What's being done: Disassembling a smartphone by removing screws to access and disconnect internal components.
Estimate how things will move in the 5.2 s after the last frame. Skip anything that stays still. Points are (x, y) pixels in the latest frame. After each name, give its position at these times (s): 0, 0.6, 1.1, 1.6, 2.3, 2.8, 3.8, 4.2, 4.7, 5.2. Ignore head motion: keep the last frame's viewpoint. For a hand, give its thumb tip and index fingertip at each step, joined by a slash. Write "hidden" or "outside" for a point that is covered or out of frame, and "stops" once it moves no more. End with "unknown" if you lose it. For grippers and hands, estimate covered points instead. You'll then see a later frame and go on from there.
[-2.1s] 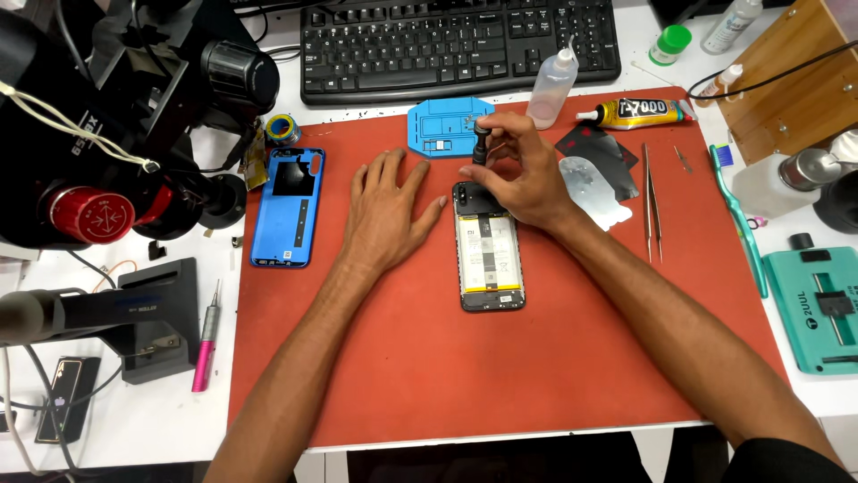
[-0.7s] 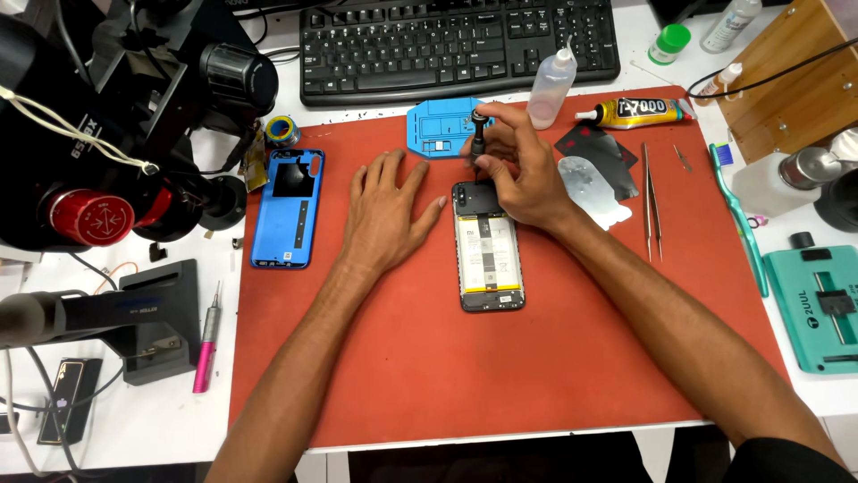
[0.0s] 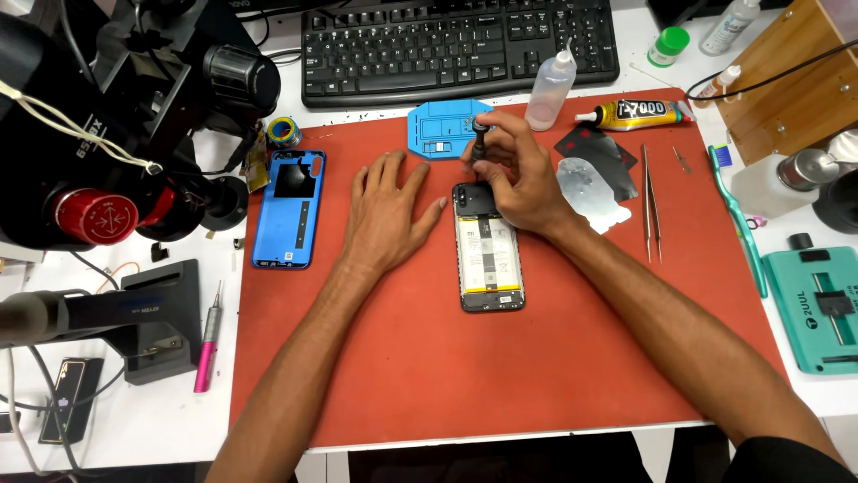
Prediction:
black precision screwdriver: (479, 149) (491, 137) (493, 133) (491, 103) (493, 95) (536, 81) (473, 135) (465, 140) (462, 149) (462, 147)
right hand: (476, 160)/(479, 118) (489, 146)/(508, 95) (480, 143)/(521, 96) (475, 108)/(524, 79) (478, 103)/(517, 72) (529, 76)/(580, 40) (461, 143)/(485, 99) (453, 152)/(470, 108) (447, 165)/(467, 114) (450, 163)/(467, 111)

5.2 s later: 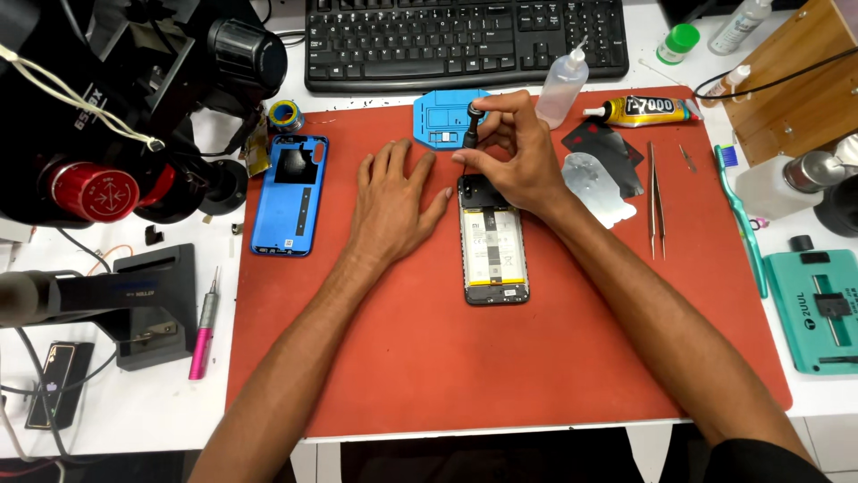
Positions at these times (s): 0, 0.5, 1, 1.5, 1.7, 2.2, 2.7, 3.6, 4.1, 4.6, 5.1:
right hand: (457, 154)/(477, 101) (474, 147)/(475, 100) (463, 154)/(488, 99) (466, 148)/(468, 103) (465, 150)/(466, 106) (458, 156)/(476, 106) (472, 148)/(470, 109) (462, 152)/(485, 109) (465, 154)/(485, 111) (461, 157)/(479, 107) (470, 153)/(474, 110)

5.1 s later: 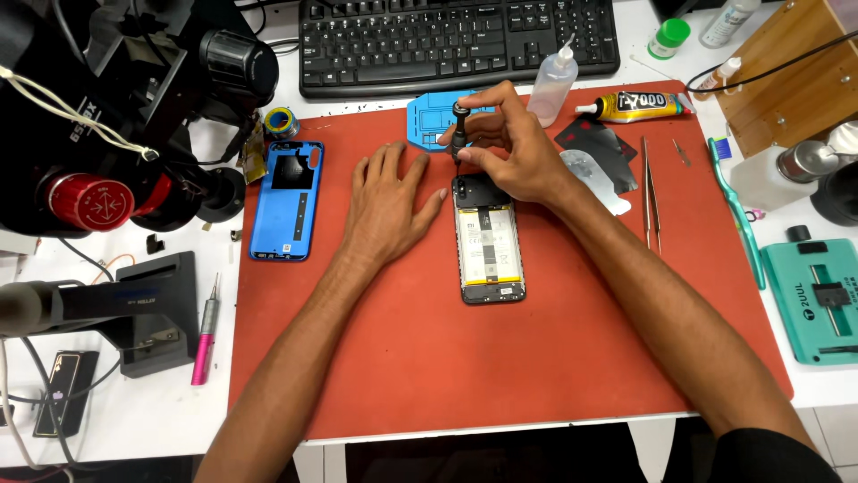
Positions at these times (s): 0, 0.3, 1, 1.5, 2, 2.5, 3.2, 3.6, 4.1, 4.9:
right hand: (462, 153)/(465, 111) (450, 163)/(470, 108) (465, 151)/(467, 108) (452, 158)/(468, 107) (461, 152)/(467, 105) (459, 155)/(463, 111) (459, 153)/(468, 102) (467, 148)/(465, 106) (448, 168)/(466, 108) (463, 151)/(466, 108)

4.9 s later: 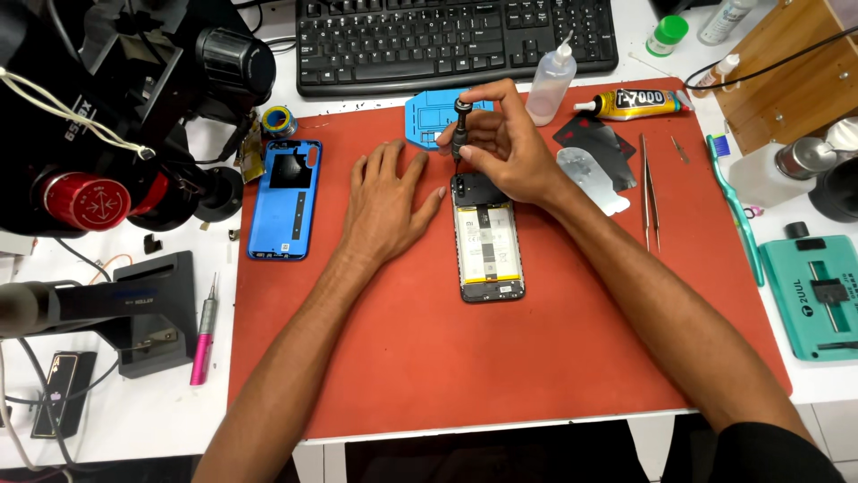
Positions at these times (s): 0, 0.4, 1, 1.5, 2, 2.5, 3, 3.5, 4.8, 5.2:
black precision screwdriver: (460, 136) (457, 136) (457, 136) (455, 138) (464, 129) (462, 132) (461, 131) (470, 116) (491, 99) (491, 126)
right hand: (462, 149)/(464, 106) (447, 156)/(461, 108) (461, 148)/(458, 108) (451, 155)/(457, 107) (463, 141)/(468, 95) (461, 142)/(464, 99) (461, 139)/(466, 100) (466, 127)/(490, 76) (480, 105)/(514, 53) (477, 136)/(510, 87)

